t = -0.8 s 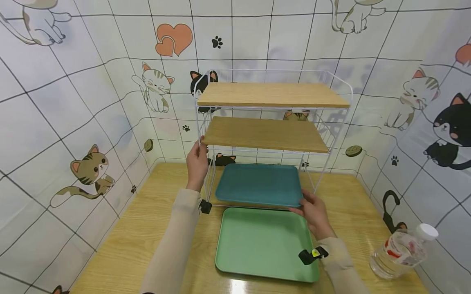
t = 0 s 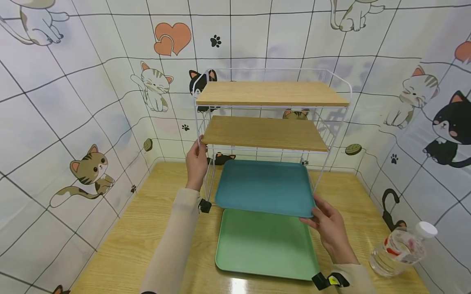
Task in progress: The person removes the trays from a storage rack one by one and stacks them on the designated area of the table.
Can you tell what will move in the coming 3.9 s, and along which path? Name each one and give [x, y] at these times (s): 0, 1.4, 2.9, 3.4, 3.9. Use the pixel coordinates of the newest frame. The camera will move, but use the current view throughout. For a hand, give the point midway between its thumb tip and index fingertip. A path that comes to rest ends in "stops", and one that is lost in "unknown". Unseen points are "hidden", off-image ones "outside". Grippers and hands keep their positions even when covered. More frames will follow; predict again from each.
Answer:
teal plastic tray: [264, 188] [265, 222] [263, 238] stops
right hand: [318, 202] [321, 243] [315, 256] [322, 258] [319, 260]

